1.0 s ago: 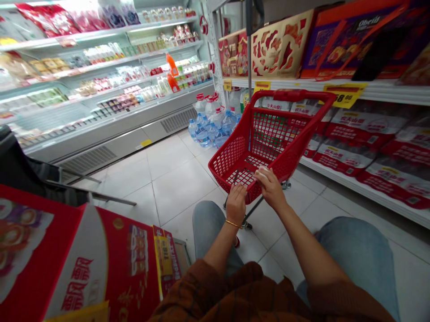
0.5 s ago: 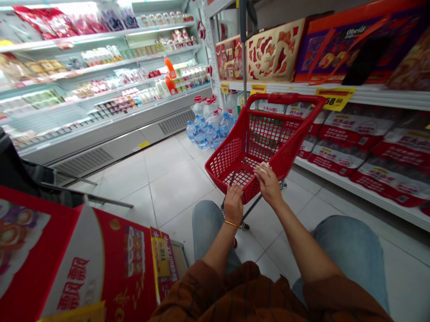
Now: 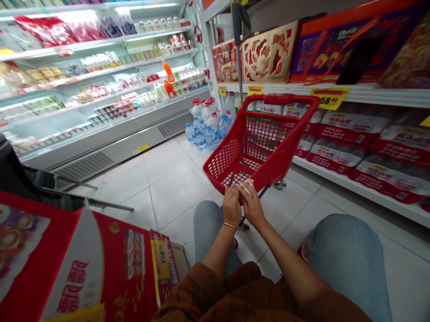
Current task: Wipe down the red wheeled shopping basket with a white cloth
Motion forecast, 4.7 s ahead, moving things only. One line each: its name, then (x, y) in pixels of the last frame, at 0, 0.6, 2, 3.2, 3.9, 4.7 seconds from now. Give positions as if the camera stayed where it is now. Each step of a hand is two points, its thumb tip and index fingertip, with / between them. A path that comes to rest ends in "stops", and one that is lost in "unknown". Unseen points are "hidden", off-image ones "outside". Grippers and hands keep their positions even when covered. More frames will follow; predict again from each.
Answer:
red wheeled shopping basket: (256, 151) (255, 151) (259, 152) (273, 150) (277, 151) (286, 150)
small white cloth: (248, 183) (258, 169) (256, 171) (256, 171) (270, 170) (257, 189)
left hand: (237, 195)/(241, 186) (237, 194)/(241, 187) (234, 196)/(237, 187) (233, 191)/(236, 184) (235, 190)/(247, 178) (245, 193)/(258, 182)
right hand: (243, 197)/(238, 186) (256, 179)/(249, 171) (251, 183)/(244, 174) (251, 182)/(242, 177) (261, 178)/(259, 166) (242, 198)/(251, 186)

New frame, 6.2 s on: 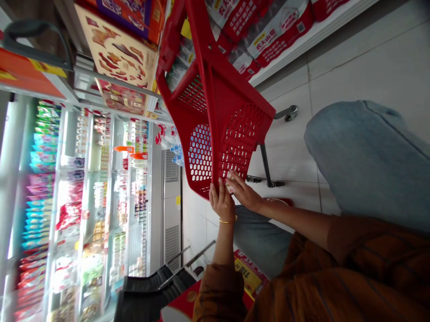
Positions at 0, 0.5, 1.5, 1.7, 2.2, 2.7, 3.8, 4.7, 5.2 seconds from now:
small white cloth: (231, 177) (237, 173) (237, 162) (237, 165) (233, 165) (240, 167) (225, 166) (241, 166) (225, 158)
left hand: (227, 191)/(228, 182) (227, 189)/(229, 181) (230, 189)/(232, 180) (231, 188)/(233, 179) (229, 188)/(230, 178) (225, 187)/(228, 177) (227, 186)/(225, 176) (229, 179)/(225, 168) (230, 172)/(225, 166)
right hand: (234, 190)/(226, 180) (238, 186)/(231, 178) (235, 175)/(231, 168) (236, 177)/(228, 171) (232, 178)/(222, 172) (240, 176)/(232, 169) (226, 178)/(218, 170) (242, 174)/(235, 167) (226, 167)/(218, 159)

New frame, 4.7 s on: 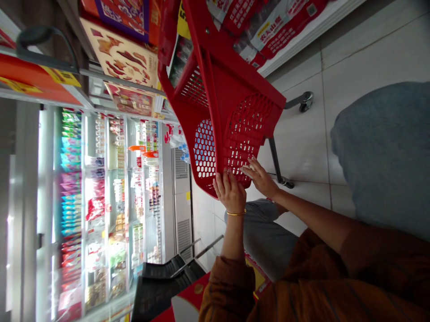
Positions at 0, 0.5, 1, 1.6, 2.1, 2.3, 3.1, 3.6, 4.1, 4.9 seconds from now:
small white cloth: (249, 167) (230, 160) (240, 156) (254, 160) (234, 160) (230, 160) (247, 157) (253, 163) (238, 161) (247, 159)
right hand: (250, 175)/(242, 168) (231, 169)/(222, 161) (238, 171)/(229, 164) (255, 169)/(245, 164) (238, 166)/(229, 161) (232, 172)/(222, 161) (243, 170)/(236, 163) (251, 173)/(245, 164) (236, 176)/(227, 169) (245, 171)/(239, 164)

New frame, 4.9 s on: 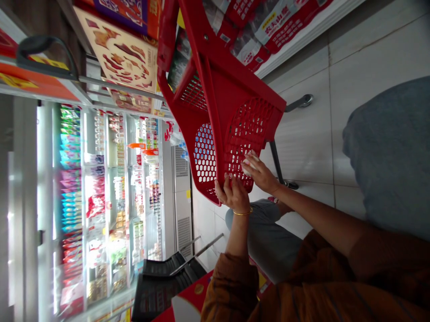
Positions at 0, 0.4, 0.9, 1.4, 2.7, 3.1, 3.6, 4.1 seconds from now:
small white cloth: (250, 159) (247, 162) (250, 154) (245, 146) (255, 157) (241, 154) (252, 153) (258, 155)
left hand: (237, 179)/(234, 175) (235, 180)/(233, 175) (241, 162)/(233, 151) (239, 158)/(236, 150) (235, 167)/(235, 160) stops
right hand: (248, 172)/(242, 164) (246, 173)/(238, 166) (246, 169)/(240, 158) (245, 160)/(236, 150) (256, 165)/(250, 156) (240, 169)/(235, 159) (248, 165)/(245, 154) (257, 163)/(252, 152)

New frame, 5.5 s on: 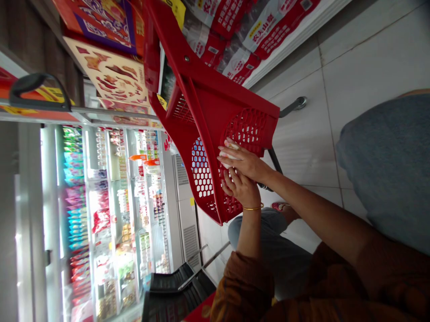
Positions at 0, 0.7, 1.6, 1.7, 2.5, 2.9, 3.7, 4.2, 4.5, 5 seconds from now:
red wheeled shopping basket: (211, 126) (208, 128) (207, 129) (208, 130) (207, 131) (207, 131) (207, 137) (207, 136) (207, 131) (205, 128)
small white cloth: (228, 154) (252, 156) (246, 157) (251, 160) (238, 162) (248, 161) (253, 164) (251, 162) (250, 161) (251, 156)
left hand: (244, 173)/(240, 168) (242, 174)/(237, 165) (241, 175)/(237, 166) (241, 174)/(236, 167) (237, 174)/(234, 168) (237, 174)/(235, 169) (235, 181)/(233, 173) (239, 174)/(232, 164) (241, 169)/(233, 158) (240, 163)/(233, 153)
right hand: (229, 165)/(217, 160) (251, 167)/(244, 158) (246, 170)/(238, 162) (250, 171)/(244, 163) (238, 174)/(231, 165) (246, 173)/(240, 164) (253, 172)/(244, 166) (249, 174)/(242, 166) (249, 173)/(242, 165) (248, 168)/(241, 159)

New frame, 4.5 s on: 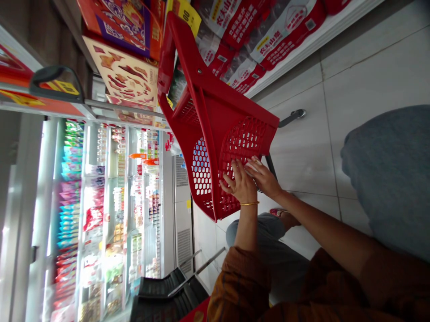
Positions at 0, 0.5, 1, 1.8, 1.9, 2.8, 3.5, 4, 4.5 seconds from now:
red wheeled shopping basket: (213, 131) (211, 129) (214, 130) (215, 141) (215, 142) (215, 145) stops
small white cloth: (253, 164) (255, 158) (247, 155) (228, 165) (229, 165) (250, 167) (229, 167) (250, 168) (257, 171)
left hand: (243, 171)/(237, 159) (244, 164)/(237, 155) (245, 171)/(240, 161) (247, 182)/(242, 176) (247, 183)/(243, 177) (243, 185)/(239, 177) (249, 184)/(243, 181) (243, 188)/(241, 178) (242, 188)/(239, 179)
right hand: (251, 175)/(245, 167) (251, 170)/(245, 161) (246, 169)/(237, 161) (229, 178)/(215, 173) (230, 180)/(216, 174) (249, 178)/(242, 170) (230, 182)/(217, 174) (247, 180)/(241, 172) (256, 182)/(248, 175)

